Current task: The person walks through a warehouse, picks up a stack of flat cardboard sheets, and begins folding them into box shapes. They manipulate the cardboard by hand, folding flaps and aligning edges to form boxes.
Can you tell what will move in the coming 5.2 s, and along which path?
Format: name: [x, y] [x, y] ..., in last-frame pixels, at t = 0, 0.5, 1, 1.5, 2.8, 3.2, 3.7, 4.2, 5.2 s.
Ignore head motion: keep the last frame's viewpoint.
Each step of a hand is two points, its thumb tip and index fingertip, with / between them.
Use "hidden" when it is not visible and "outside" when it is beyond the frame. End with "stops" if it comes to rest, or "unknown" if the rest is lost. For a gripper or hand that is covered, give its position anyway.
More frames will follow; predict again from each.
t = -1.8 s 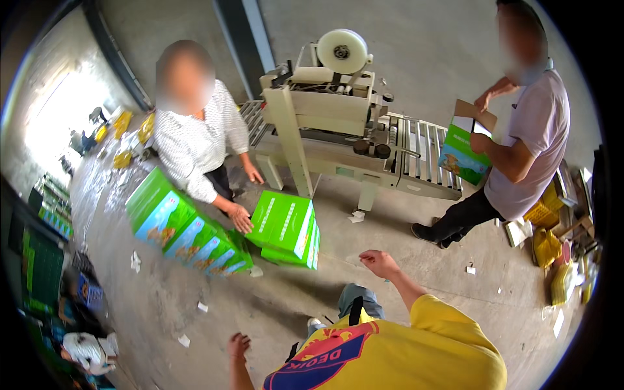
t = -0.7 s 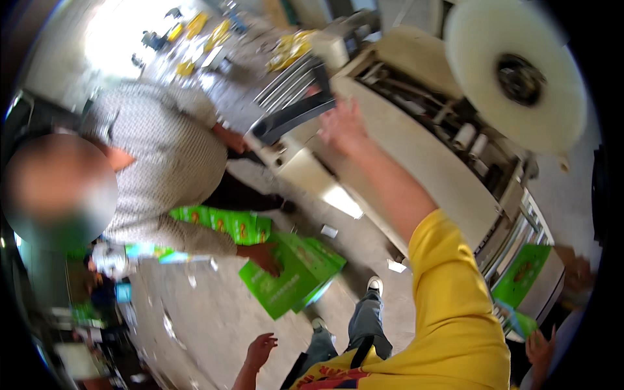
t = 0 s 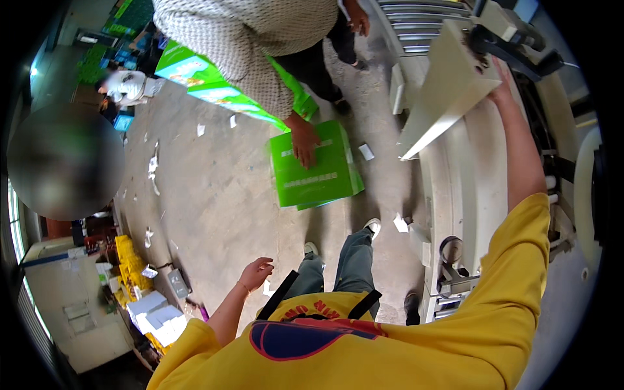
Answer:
small dark knife blade: hidden hidden [469, 169] [380, 318] [263, 371] [229, 357] [204, 345] hidden hidden
left hand: [271, 268]/[271, 261] [287, 263]/[290, 259] [315, 173]/[321, 156] [307, 177]/[314, 162] [426, 256]/[443, 238] [279, 321]/[284, 320] [280, 362]/[283, 360] [241, 386]/[244, 385] outside
right hand: [476, 79]/[477, 56] [477, 140]/[491, 111] [473, 181]/[478, 171] [375, 324]/[375, 320] [258, 369]/[256, 372] [193, 263]/[190, 257] [204, 343]/[203, 340] [207, 314]/[204, 307] [196, 358]/[195, 356]

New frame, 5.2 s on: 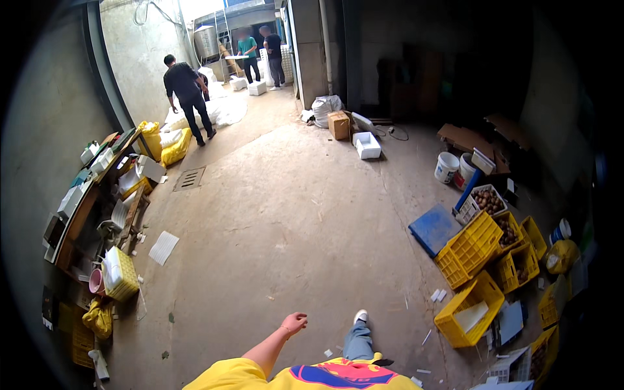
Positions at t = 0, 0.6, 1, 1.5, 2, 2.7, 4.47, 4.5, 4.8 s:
small dark knife blade: hidden [430, 181] [440, 172] [449, 163] [451, 167] [468, 164] [449, 151] stops
left hand: [306, 319]/[306, 316] [303, 262]/[304, 265] [358, 157]/[357, 160] [359, 164]/[359, 168] [403, 122]/[404, 124] [441, 147]/[440, 149] [444, 155]/[444, 155] stops
right hand: outside [429, 187]/[431, 190] [430, 226]/[431, 228] [451, 163]/[451, 165] [449, 167]/[447, 168] [468, 164]/[466, 165] [449, 151]/[450, 152] stops

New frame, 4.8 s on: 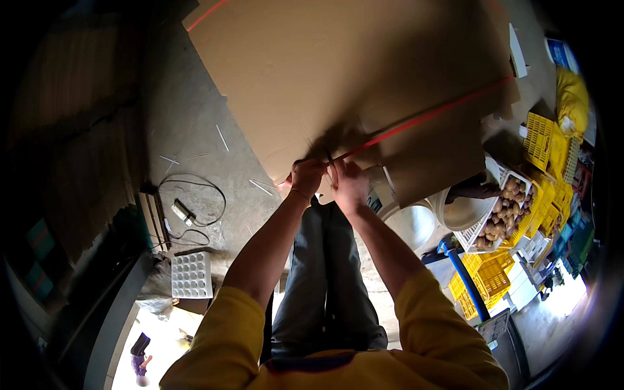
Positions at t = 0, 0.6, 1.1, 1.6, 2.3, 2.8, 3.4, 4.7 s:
small dark knife blade: [329, 156] [325, 155] [318, 153] [386, 179] [363, 154] [275, 76] [243, 20] [238, 20]
red plastic strap: [402, 128] [395, 128] [391, 122] [253, 191] hidden hidden hidden hidden
red plastic strap: [207, 15] [207, 15] [207, 15] [207, 15] [207, 15] outside outside outside
left hand: [323, 164]/[325, 169] [320, 166]/[322, 168] [313, 161]/[317, 164] [295, 183]/[295, 192] [211, 86]/[209, 82] [236, 34]/[229, 20] [239, 31]/[238, 34] [231, 27]/[234, 26]
right hand: [335, 172]/[337, 171] [326, 161]/[330, 159] [325, 171]/[327, 169] [386, 196]/[388, 197] [370, 170]/[367, 176] [274, 88]/[279, 89] [248, 29]/[252, 25] [239, 31]/[241, 22]

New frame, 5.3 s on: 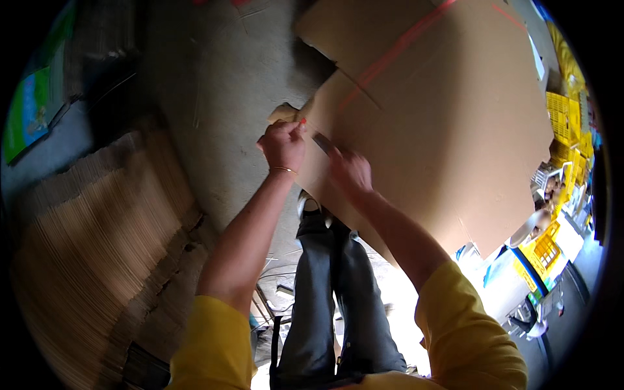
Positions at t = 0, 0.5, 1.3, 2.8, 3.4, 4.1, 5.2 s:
small dark knife blade: [323, 143] [443, 206] [449, 227] [433, 296] [480, 379] hidden hidden
stack of flat brown cardboard sheets: [424, 122] [416, 121] [418, 93] [454, 119] [505, 242] [569, 146] hidden
red plastic strap: [390, 56] [557, 227] stops
left hand: [302, 124]/[300, 125] [265, 153]/[275, 156] [276, 27]/[258, 39] [253, 20]/[248, 48] unknown
right hand: [334, 157]/[333, 151] [437, 214]/[437, 214] [443, 229]/[442, 227] [428, 305]/[423, 300] [478, 385]/[476, 378] unknown

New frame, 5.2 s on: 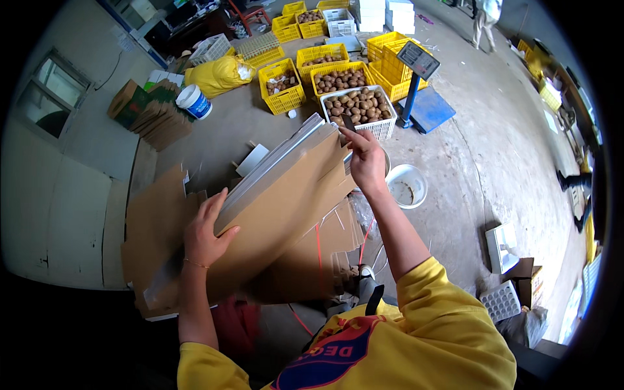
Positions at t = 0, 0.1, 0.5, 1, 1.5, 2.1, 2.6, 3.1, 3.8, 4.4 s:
left hand: [237, 228]/[226, 190] [237, 231]/[231, 196] [232, 229]/[239, 205] [229, 226]/[236, 201] stops

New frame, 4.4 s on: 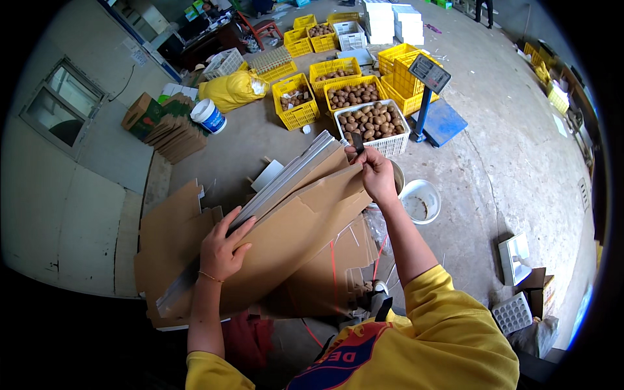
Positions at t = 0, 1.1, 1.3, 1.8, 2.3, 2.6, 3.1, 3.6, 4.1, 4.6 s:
small dark knife blade: [358, 142] [383, 151] hidden hidden hidden hidden [449, 267] hidden hidden hidden
stack of flat brown cardboard sheets: [281, 220] [270, 228] [255, 242] [277, 274] [311, 310] [341, 317] [359, 321] [346, 297] [280, 266] [255, 222]
left hand: [247, 247]/[252, 221] [254, 243]/[262, 219] [255, 249]/[263, 224] [292, 278]/[273, 244] [344, 341]/[332, 319] [364, 356]/[359, 335] [374, 360]/[389, 342] [348, 334]/[359, 314] [267, 293]/[267, 270] [219, 248]/[218, 221]
right hand: [362, 163]/[358, 163] [381, 172]/[375, 163] [384, 168]/[371, 169] [396, 199]/[394, 187] [437, 256]/[436, 248] [447, 267]/[445, 263] [451, 280]/[447, 276] [419, 233]/[416, 224] [360, 164]/[361, 148] [330, 149]/[331, 138]

